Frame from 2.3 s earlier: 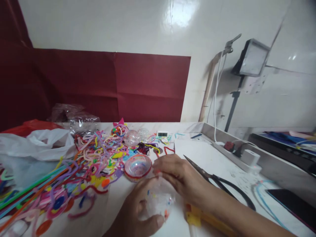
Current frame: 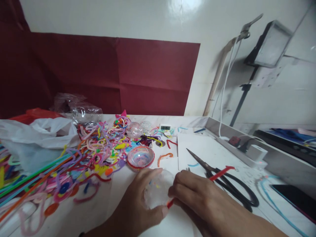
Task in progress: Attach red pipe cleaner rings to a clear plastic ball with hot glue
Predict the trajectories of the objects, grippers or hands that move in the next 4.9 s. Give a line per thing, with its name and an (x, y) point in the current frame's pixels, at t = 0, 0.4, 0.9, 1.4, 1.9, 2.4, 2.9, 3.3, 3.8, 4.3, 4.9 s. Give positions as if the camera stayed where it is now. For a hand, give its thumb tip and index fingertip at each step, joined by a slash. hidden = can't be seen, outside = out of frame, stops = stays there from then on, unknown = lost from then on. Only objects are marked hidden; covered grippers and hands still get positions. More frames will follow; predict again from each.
clear plastic ball half: (159, 190) (157, 190) (156, 188) (156, 188) (158, 190) (161, 193) (159, 194) (158, 189) (153, 181) (149, 178) (152, 178)
red pipe cleaner: (216, 176) (172, 196) (171, 192) (171, 191) (173, 194) (176, 199) (175, 202) (171, 200) (163, 191) (156, 188) (162, 189)
left hand: (161, 208)/(161, 172) (156, 206)/(159, 171) (152, 202)/(156, 170) (151, 204)/(155, 171) (161, 209)/(158, 171) (163, 215)/(161, 174) (158, 211)/(163, 174) (157, 211)/(155, 167) (147, 204)/(153, 165) (140, 199)/(146, 160) (143, 201)/(147, 162)
right hand: (182, 200)/(172, 210) (185, 192)/(172, 197) (182, 182)/(177, 191) (184, 183)/(177, 187) (186, 188)/(180, 188) (183, 193)/(182, 189) (183, 196)/(181, 189) (178, 193)/(179, 181) (171, 189)/(170, 175) (164, 186)/(164, 171) (168, 190)/(168, 174)

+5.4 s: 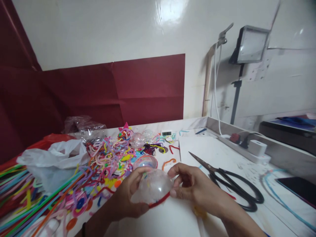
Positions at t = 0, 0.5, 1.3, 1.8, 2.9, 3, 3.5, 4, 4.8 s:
clear plastic ball half: (155, 188) (153, 187) (153, 186) (152, 183) (147, 175) (147, 175) (146, 174) (148, 171) (150, 172)
red pipe cleaner: (164, 198) (162, 200) (161, 200) (159, 197) (151, 191) (151, 190) (147, 189) (148, 185) (151, 184)
left hand: (149, 209)/(150, 171) (144, 211)/(148, 172) (144, 210)/(148, 172) (139, 201)/(150, 169) (138, 197)/(142, 158) (138, 200)/(142, 158) (147, 197)/(140, 160) (131, 178)/(139, 154) (135, 173)/(139, 156)
right hand: (169, 195)/(169, 181) (168, 195)/(162, 175) (168, 195)/(163, 175) (167, 191)/(164, 173) (158, 190)/(161, 168) (158, 188)/(161, 168) (153, 189)/(159, 170) (154, 184)/(160, 170) (158, 183)/(162, 170)

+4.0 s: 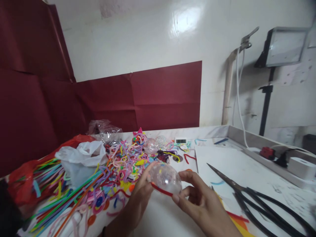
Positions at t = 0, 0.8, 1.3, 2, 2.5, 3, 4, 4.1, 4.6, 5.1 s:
clear plastic ball half: (165, 178) (167, 179) (168, 178) (168, 178) (168, 179) (169, 180) (176, 165) (178, 163) (178, 169) (178, 170)
red pipe cleaner: (166, 192) (169, 193) (171, 191) (173, 191) (172, 193) (172, 193) (181, 180) (182, 177) (183, 182) (182, 182)
left hand: (150, 183)/(155, 160) (152, 178)/(156, 161) (154, 177)/(158, 163) (155, 176)/(161, 165) (156, 176)/(161, 165) (155, 177)/(159, 167) (164, 166)/(163, 153) (165, 163)/(162, 151) (166, 170)/(164, 160) (166, 172)/(167, 165)
right hand: (173, 193)/(177, 178) (176, 192)/(179, 179) (178, 192)/(179, 180) (181, 194)/(180, 182) (179, 194)/(181, 184) (180, 193)/(182, 178) (189, 178)/(194, 164) (191, 173)/(196, 160) (190, 178)/(197, 162) (189, 177)/(197, 163)

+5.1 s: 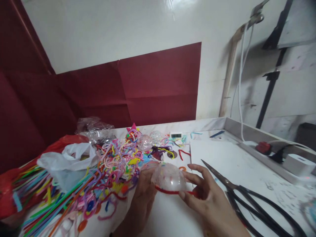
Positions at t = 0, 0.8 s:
left hand: (155, 182)/(157, 172) (157, 197)/(152, 166)

